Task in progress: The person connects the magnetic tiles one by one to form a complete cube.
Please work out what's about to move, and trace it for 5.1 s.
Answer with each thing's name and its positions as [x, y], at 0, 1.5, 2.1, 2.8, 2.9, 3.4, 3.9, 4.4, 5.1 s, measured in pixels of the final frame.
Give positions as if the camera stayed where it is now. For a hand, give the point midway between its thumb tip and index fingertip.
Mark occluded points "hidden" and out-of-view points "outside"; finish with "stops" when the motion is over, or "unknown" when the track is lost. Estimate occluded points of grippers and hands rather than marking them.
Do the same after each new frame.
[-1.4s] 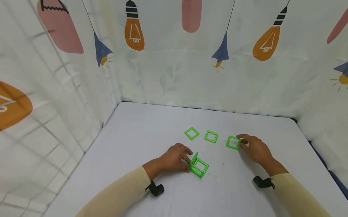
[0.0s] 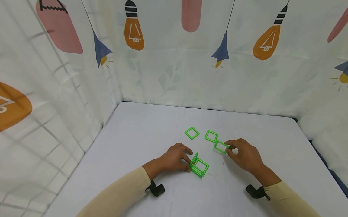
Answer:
green square magnetic tile: [221, 147] [210, 153] [206, 156] [205, 157] stops
right hand: [222, 149] [210, 156] [206, 159] [205, 161] stops

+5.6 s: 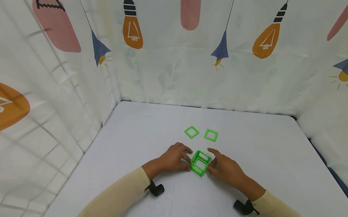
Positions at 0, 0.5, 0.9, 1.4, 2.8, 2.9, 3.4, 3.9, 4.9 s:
green square magnetic tile: [204, 157] [202, 155] [201, 155] [200, 153] [194, 156] stops
right hand: [203, 161] [202, 163] [200, 163] [202, 161] [201, 158] [201, 158] [209, 151] [214, 139] [212, 135]

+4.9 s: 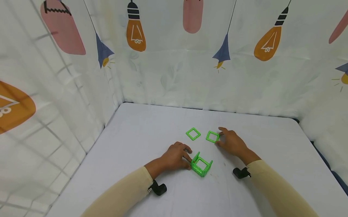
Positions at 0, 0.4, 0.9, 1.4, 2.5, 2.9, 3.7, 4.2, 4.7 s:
green square magnetic tile: [213, 137] [212, 138] [213, 137] [213, 137] [213, 145] [212, 148] [208, 153] [207, 155] [207, 156]
right hand: [214, 136] [213, 136] [212, 137] [212, 138] [214, 146] [212, 150] [208, 155] [207, 158] [207, 159]

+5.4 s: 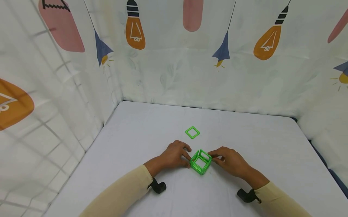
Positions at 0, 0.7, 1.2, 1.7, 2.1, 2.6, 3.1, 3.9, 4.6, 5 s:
green square magnetic tile: [205, 157] [205, 157] [205, 157] [205, 157] [204, 155] [202, 153] [202, 153] [201, 152] [198, 153] [196, 152]
right hand: [206, 160] [206, 160] [206, 161] [200, 166] [201, 163] [201, 162] [201, 162] [206, 147] [195, 134] [193, 133]

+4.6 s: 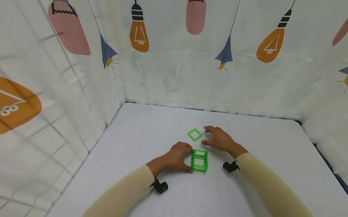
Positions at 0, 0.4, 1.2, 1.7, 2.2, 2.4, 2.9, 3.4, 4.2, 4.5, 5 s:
green square magnetic tile: [195, 134] [195, 134] [195, 134] [198, 135] [202, 137] [203, 138] [205, 140] [206, 145] [202, 152] [200, 153] [198, 157]
right hand: [198, 136] [196, 135] [192, 134] [195, 133] [200, 134] [202, 134] [205, 138] [204, 142] [199, 149] [197, 151] [196, 154]

